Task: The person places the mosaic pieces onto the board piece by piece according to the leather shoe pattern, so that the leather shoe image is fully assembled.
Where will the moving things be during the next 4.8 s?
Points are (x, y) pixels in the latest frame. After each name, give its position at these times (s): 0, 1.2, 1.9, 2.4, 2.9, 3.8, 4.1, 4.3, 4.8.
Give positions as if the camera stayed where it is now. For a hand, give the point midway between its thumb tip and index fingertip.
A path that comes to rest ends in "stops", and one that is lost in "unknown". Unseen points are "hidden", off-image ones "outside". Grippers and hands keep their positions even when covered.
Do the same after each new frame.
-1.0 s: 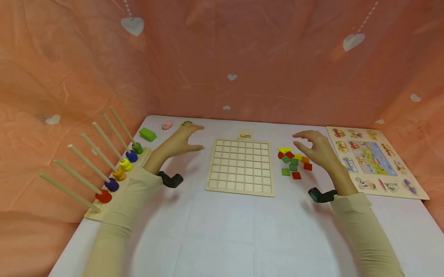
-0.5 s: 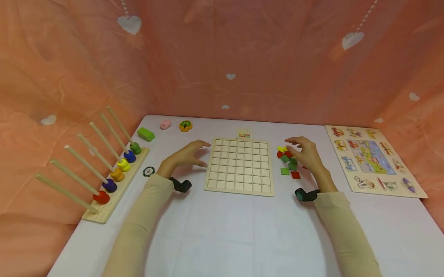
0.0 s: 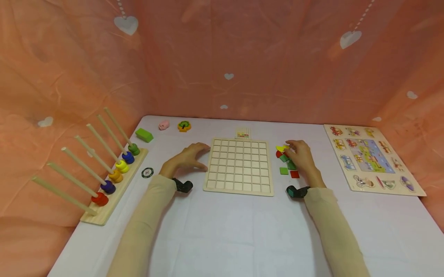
yellow triangle tile: (285, 147) (273, 141) (228, 156) (224, 161) stops
right hand: (283, 146) (268, 142) (226, 154) (222, 158) (221, 157) (235, 150) (261, 142) (271, 142) (273, 147)

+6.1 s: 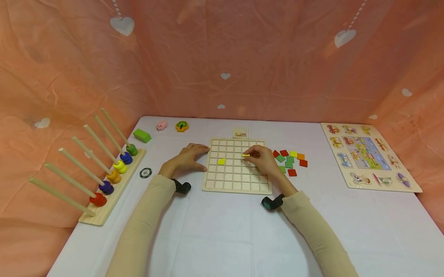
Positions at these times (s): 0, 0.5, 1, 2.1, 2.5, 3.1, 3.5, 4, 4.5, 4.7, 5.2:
yellow triangle tile: (246, 155) (237, 162) stops
orange square tile: (300, 156) (300, 156) (300, 156) (300, 156) (300, 156) (299, 151) (263, 152) (227, 168) (222, 168) stops
right hand: (241, 157) (234, 163) (233, 164) (290, 151) (297, 155) (293, 151) (258, 153) (222, 167) (217, 170) stops

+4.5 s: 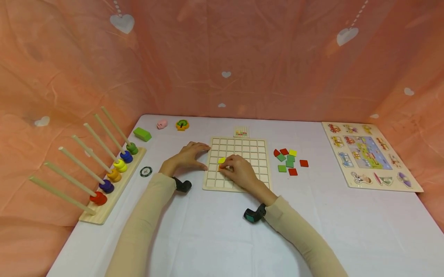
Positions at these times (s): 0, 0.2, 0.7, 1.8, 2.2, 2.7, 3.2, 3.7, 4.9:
yellow square tile: (293, 152) (293, 152) (293, 152) (293, 152) (292, 153) (292, 154) (281, 145) (237, 159) (229, 168)
right hand: (217, 169) (218, 169) (218, 169) (288, 156) (295, 156) (291, 153) (279, 146) (238, 163) (235, 163)

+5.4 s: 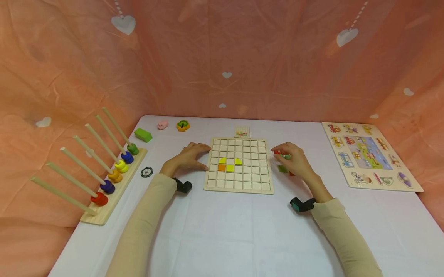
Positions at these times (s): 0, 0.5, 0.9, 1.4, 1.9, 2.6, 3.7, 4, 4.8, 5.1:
grass-green square tile: (282, 168) (282, 168) (283, 168) (283, 169) (251, 166) (221, 175) stops
right hand: (271, 154) (285, 160) (281, 167) (280, 170) (249, 168) (220, 179) (249, 154) (272, 145) (283, 150) (283, 150)

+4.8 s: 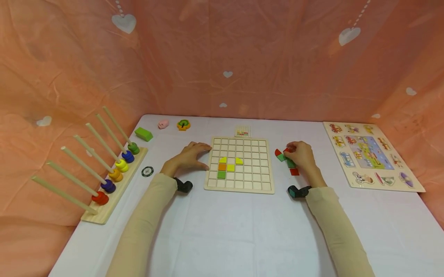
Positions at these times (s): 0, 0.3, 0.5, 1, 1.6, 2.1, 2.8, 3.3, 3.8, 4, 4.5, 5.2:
red square tile: (287, 149) (288, 149) (281, 147) (238, 164) (231, 175) stops
red square tile: (294, 172) (294, 172) (294, 172) (294, 172) (294, 172) (294, 172) (294, 172) (295, 171) (292, 171) (281, 170) (248, 167) (239, 176)
right hand: (284, 150) (284, 150) (276, 147) (235, 166) (228, 179) (234, 171) (283, 163) (290, 170) (289, 173) (279, 172) (245, 169) (237, 178)

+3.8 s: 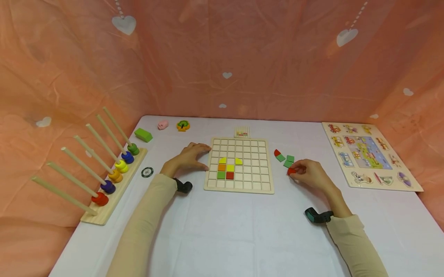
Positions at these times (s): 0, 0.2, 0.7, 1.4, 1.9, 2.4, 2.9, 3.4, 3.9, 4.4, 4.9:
red square tile: (291, 172) (280, 170) (248, 167) (239, 176) stops
mint-green square tile: (288, 164) (288, 164) (288, 164) (288, 164) (288, 164) (288, 164) (288, 164) (288, 163) (288, 166) (262, 165) (248, 177)
right hand: (288, 173) (278, 172) (245, 169) (237, 179) (236, 179) (256, 159) (284, 157) (286, 163) (284, 166) (259, 167) (246, 179)

